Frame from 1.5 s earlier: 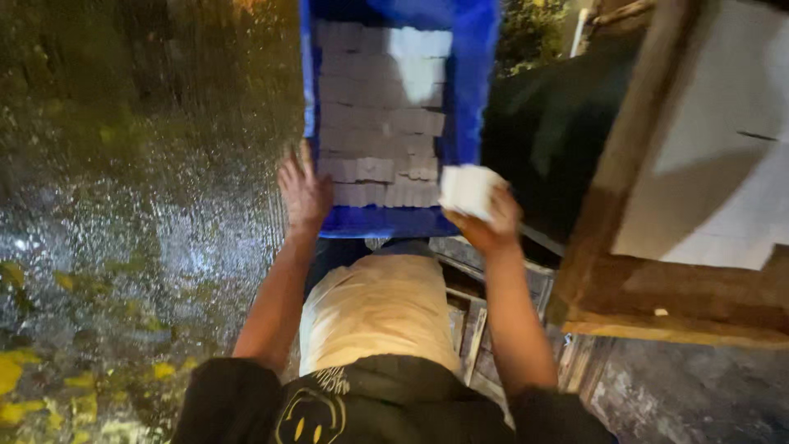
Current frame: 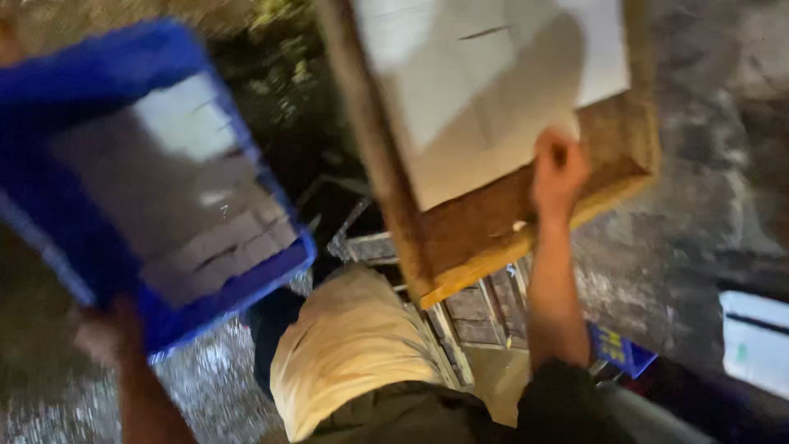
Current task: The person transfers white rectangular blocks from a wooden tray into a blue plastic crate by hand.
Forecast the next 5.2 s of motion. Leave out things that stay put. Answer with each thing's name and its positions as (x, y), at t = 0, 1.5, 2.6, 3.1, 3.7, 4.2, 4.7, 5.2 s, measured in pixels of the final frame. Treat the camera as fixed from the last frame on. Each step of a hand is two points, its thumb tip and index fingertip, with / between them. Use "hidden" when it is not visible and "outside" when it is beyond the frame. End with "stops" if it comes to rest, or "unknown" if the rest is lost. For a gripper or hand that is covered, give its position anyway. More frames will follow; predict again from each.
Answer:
white tofu block stack: hidden hidden (508, 147) (508, 147) (488, 155) (457, 177) (469, 187) (406, 220)
left hand: (125, 281)/(68, 295) (141, 280)/(127, 289) (143, 291)/(132, 296) (109, 294)/(76, 310) (94, 298)/(25, 310) (398, 218)/(394, 196) (445, 202)/(422, 166) (391, 212)/(398, 181)
right hand: (539, 151)/(543, 154) (565, 149)/(570, 109) (252, 225)/(253, 220) (510, 123)/(521, 113) (474, 156)/(492, 143) (444, 169)/(451, 155) (471, 177)/(463, 153) (431, 175)/(448, 162)

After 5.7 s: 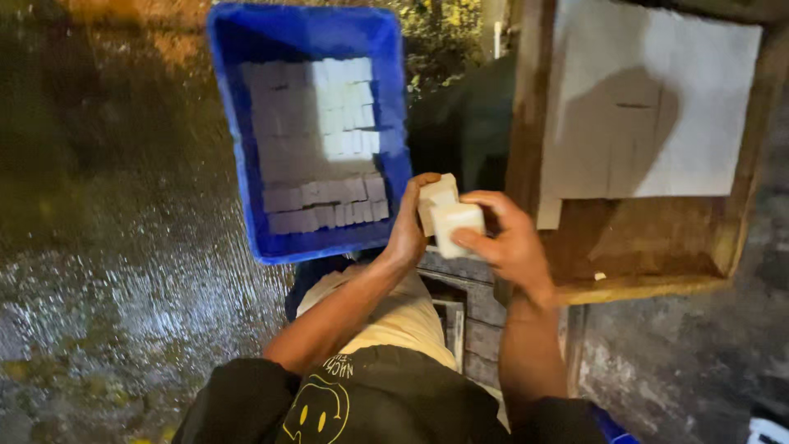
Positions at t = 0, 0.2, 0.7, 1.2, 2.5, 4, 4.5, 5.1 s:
white tofu block stack: (449, 218) (405, 216) (311, 164) (285, 174) hidden hidden hidden hidden
white tofu block stack: (550, 213) (550, 213) (550, 213) (550, 213) (543, 212) (580, 220) (520, 212) (447, 212)
left hand: (414, 185)/(439, 180) (394, 187)/(412, 179) (255, 283)/(254, 269) (241, 266)/(236, 249) (549, 213)/(540, 191) (573, 226)/(569, 201) (508, 212)/(505, 188) (413, 186)/(438, 176)
right hand: (458, 232)/(470, 192) (416, 224)/(422, 174) (312, 170)/(311, 166) (288, 182)/(296, 154) (665, 166)/(663, 169) (657, 156)/(660, 151) (697, 159)/(684, 147) (445, 227)/(445, 190)

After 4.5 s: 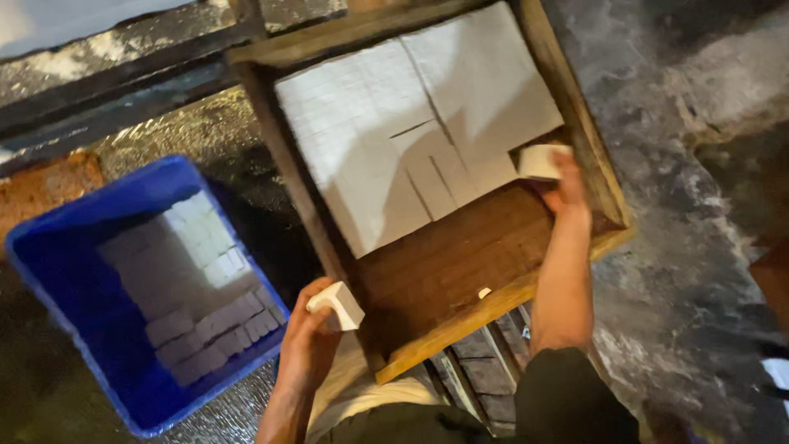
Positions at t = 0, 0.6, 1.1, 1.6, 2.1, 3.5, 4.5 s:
white tofu block stack: (337, 307) (281, 329) (280, 304) (275, 278) (274, 271) (262, 278) (236, 293)
left hand: (329, 310)/(329, 281) (258, 309)/(284, 286) (271, 316)/(265, 306) (194, 440)/(206, 419) (234, 276)/(230, 265) (274, 287)/(272, 269) (415, 228)/(415, 208)
right hand: (545, 150)/(535, 139) (263, 357)/(256, 318) (287, 281)/(282, 290) (264, 283)/(272, 271) (294, 272)/(293, 258) (420, 314)/(426, 315) (487, 171)/(505, 157)

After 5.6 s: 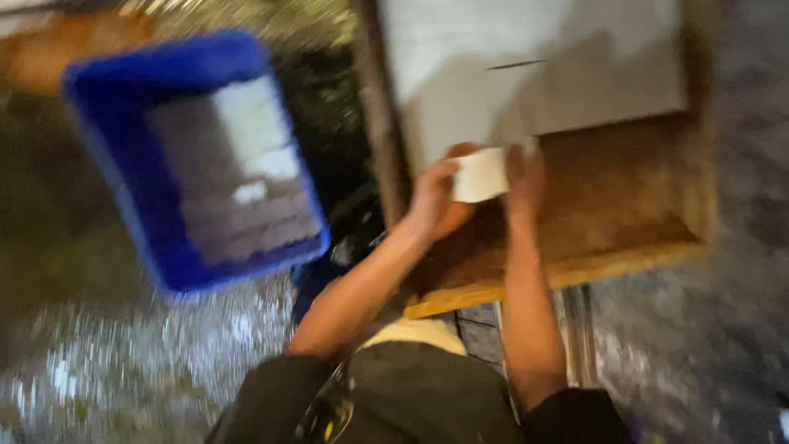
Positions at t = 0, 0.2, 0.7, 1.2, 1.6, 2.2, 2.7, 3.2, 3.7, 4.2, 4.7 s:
white tofu block stack: (480, 175) (468, 180) (424, 187) (377, 219) (323, 232) (311, 190) (302, 182) (299, 191) (260, 203) stops
white tofu block stack: hidden hidden hidden hidden (409, 191) (409, 191) (409, 191) (409, 191) (409, 191) (402, 183) (377, 185)
left hand: (454, 163)/(472, 144) (449, 177)/(463, 157) (398, 164)/(423, 159) (348, 188)/(378, 182) (300, 209)/(314, 195) (269, 255)/(294, 249) (186, 316)/(214, 297) (206, 302)/(215, 289) (252, 235)/(252, 222) (353, 218)/(355, 211) (375, 195)/(362, 169)
right hand: (508, 150)/(517, 151) (505, 159)/(517, 150) (484, 165)/(495, 151) (488, 167)/(510, 147) (303, 258)/(297, 225) (282, 195)/(297, 197) (281, 207)/(288, 189) (285, 206)/(278, 188) (443, 169)/(448, 164) (410, 177)/(429, 167) (380, 188)/(404, 169)

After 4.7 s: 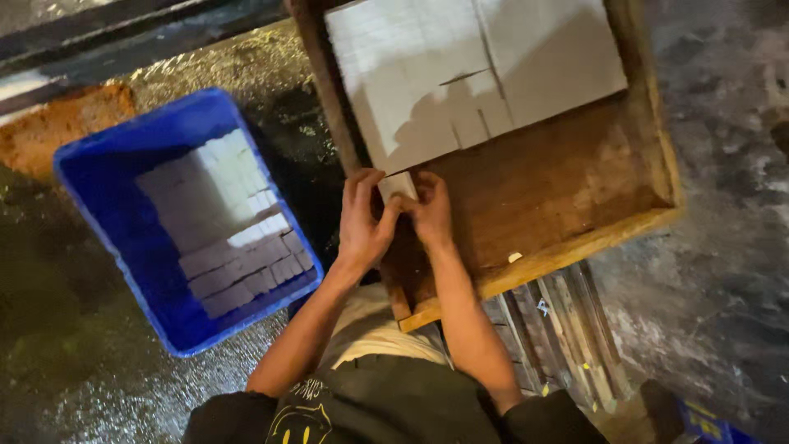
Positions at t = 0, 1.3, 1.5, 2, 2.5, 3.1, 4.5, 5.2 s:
white tofu block stack: (397, 189) (485, 155) (504, 130) (529, 113) (488, 124) (305, 233) hidden hidden
left hand: (395, 200)/(378, 174) (455, 161)/(461, 142) (468, 132)/(477, 119) (477, 99)/(498, 100) (448, 114)/(482, 101) (303, 203)/(315, 182) (249, 281)/(252, 275) (384, 217)/(384, 205)
right hand: (397, 191)/(419, 168) (581, 68)/(585, 73) (568, 79)/(585, 76) (544, 118)/(541, 103) (563, 76)/(583, 65) (372, 218)/(363, 188) (207, 216)/(209, 196) (537, 96)/(555, 89)

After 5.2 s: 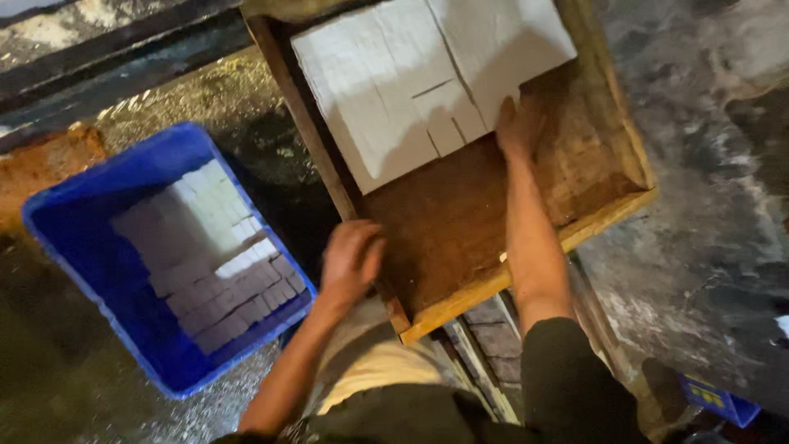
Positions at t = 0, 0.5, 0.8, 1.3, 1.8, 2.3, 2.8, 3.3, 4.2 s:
white tofu block stack: (499, 109) (491, 117) (489, 127) (467, 138) (443, 143) (379, 197) (330, 246) (265, 298) (261, 256)
left hand: (372, 246)/(371, 234) (412, 256)/(411, 241) (413, 257)/(412, 243) (425, 236)/(422, 220) (412, 130)/(415, 119) (358, 198)/(378, 168) (320, 232)/(336, 204) (268, 270)/(278, 254) (280, 330)/(290, 316)
right hand: (507, 105)/(523, 96) (496, 113)/(503, 108) (483, 122)/(496, 112) (466, 129)/(471, 123) (471, 126)/(466, 121) (440, 141)/(451, 126) (455, 145)/(467, 119) (312, 282)/(300, 252) (264, 235)/(275, 238)

